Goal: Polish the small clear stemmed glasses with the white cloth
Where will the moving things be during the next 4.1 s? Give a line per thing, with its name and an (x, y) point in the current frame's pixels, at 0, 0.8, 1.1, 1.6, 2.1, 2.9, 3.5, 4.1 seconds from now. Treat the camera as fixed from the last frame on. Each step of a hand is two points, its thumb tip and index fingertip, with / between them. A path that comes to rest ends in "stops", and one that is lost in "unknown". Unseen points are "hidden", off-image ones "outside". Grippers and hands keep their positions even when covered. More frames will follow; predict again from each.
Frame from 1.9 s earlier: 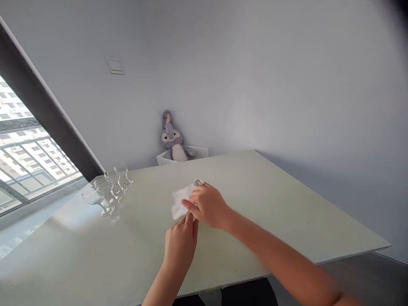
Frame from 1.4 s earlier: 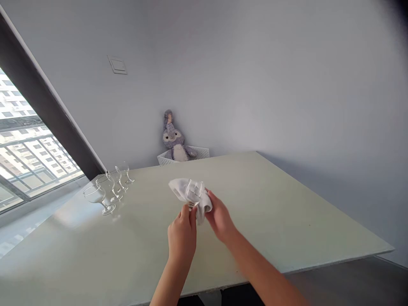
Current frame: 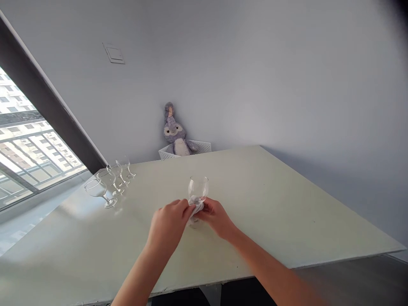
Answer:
white cloth: (196, 207) (191, 209) (192, 233) (189, 212) (202, 202) (207, 200) (204, 187) (206, 197)
small clear stemmed glass: (198, 194) (182, 186) (179, 193) (176, 183) (168, 182) (171, 184) (180, 176) (182, 172)
left hand: (189, 208)/(186, 217) (196, 182)/(185, 171) (179, 188)/(189, 175) (181, 174)/(181, 168) (161, 172)/(170, 173) (191, 185)/(168, 170) (193, 171)/(181, 164) (193, 167)/(180, 159)
right hand: (195, 212)/(195, 212) (196, 205)/(198, 208) (194, 218)/(196, 222) (197, 199)/(197, 207) (205, 218)/(198, 206) (210, 197)/(207, 190) (200, 205)/(190, 197) (211, 194)/(206, 192)

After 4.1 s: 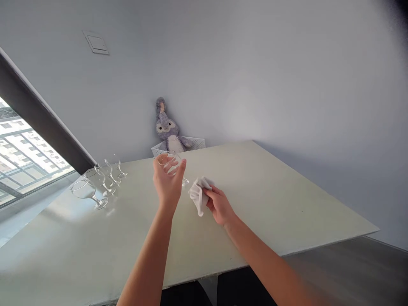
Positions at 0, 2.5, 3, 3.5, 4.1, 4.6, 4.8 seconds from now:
white cloth: (200, 194) (247, 198) (232, 183) (209, 160) (196, 216) (195, 248) (196, 236)
small clear stemmed glass: (173, 169) (236, 150) stops
small clear stemmed glass: (87, 192) (87, 192) (84, 194) (143, 183) (183, 212) (177, 254) (183, 244)
left hand: (185, 164)/(170, 156) (86, 199)/(40, 202) (93, 197)/(95, 198) (136, 198)/(143, 194) (168, 215)/(173, 207) (165, 268)/(159, 274) (176, 260)/(169, 270)

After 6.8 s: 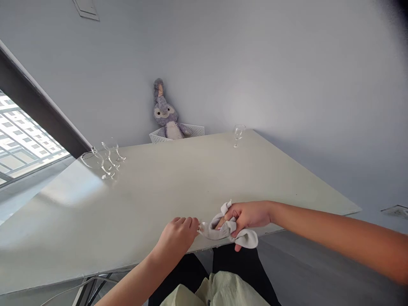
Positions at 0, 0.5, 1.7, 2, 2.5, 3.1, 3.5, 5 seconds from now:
white cloth: (229, 227) (209, 190) (201, 179) (199, 184) (192, 200) (187, 235) (194, 197) (202, 191)
small clear stemmed glass: (212, 228) (207, 210) (199, 188) (186, 181) (182, 183) (185, 181) (171, 174) (164, 172)
left hand: (193, 227)/(191, 231) (194, 215)/(188, 220) (193, 204)/(189, 214) (193, 190)/(193, 185) (183, 185)/(184, 176) (189, 178)/(192, 167) (167, 165)/(169, 161) (185, 168)/(170, 156)
right hand: (236, 236)/(218, 233) (227, 216)/(203, 214) (201, 178)/(201, 184) (204, 183)/(198, 177) (193, 202)/(187, 199) (193, 212)/(194, 213) (200, 199)/(190, 192) (214, 193)/(206, 189)

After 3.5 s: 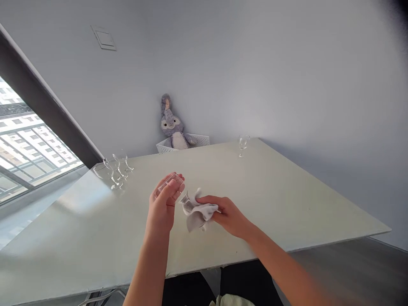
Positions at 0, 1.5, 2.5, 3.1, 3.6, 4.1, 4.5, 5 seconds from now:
white cloth: (199, 212) (207, 207) (206, 212) (202, 224) (206, 219) (203, 215) (208, 212) (289, 206)
small clear stemmed glass: (177, 189) (170, 191) (184, 188) (190, 188) (184, 187) (188, 190) (191, 179) (244, 150)
left hand: (172, 180)/(175, 175) (189, 188)/(175, 175) (201, 188)/(188, 172) (203, 185)/(194, 172) (203, 188)/(191, 170) (206, 192)/(195, 174) (208, 182)/(197, 166) (253, 148)/(242, 140)
right hand: (204, 215)/(194, 207) (218, 209)/(211, 205) (216, 210)/(210, 212) (204, 201)/(195, 208) (221, 207)/(216, 206) (215, 207)/(207, 204) (231, 205)/(221, 204) (307, 216)/(293, 214)

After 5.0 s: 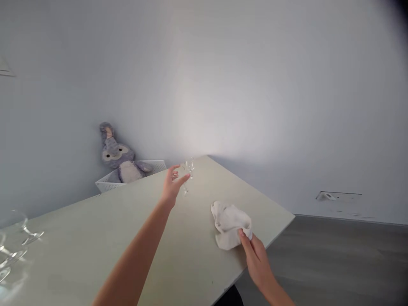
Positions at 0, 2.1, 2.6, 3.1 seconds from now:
white cloth: (231, 224) (211, 218) hidden hidden
small clear stemmed glass: (181, 178) (191, 176) stops
small clear stemmed glass: outside outside outside (73, 251)
left hand: (188, 175)/(180, 168) outside outside (49, 283)/(54, 253)

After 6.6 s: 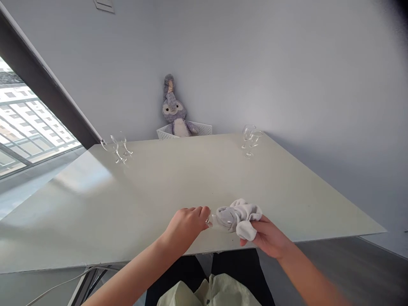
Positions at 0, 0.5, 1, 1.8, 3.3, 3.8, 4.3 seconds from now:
white cloth: (240, 218) (231, 214) (226, 210) (218, 203) (207, 202) (206, 213) (211, 203)
small clear stemmed glass: (222, 218) (223, 219) (217, 204) (210, 206) (200, 181) (188, 184) (185, 180)
left hand: (202, 222)/(203, 222) (201, 214)/(202, 219) (194, 208)/(196, 214) (203, 213)/(206, 219) (211, 204)/(206, 184) (190, 186)/(188, 169) (192, 180)/(188, 163)
right hand: (245, 223)/(240, 221) (233, 233)/(218, 220) unknown

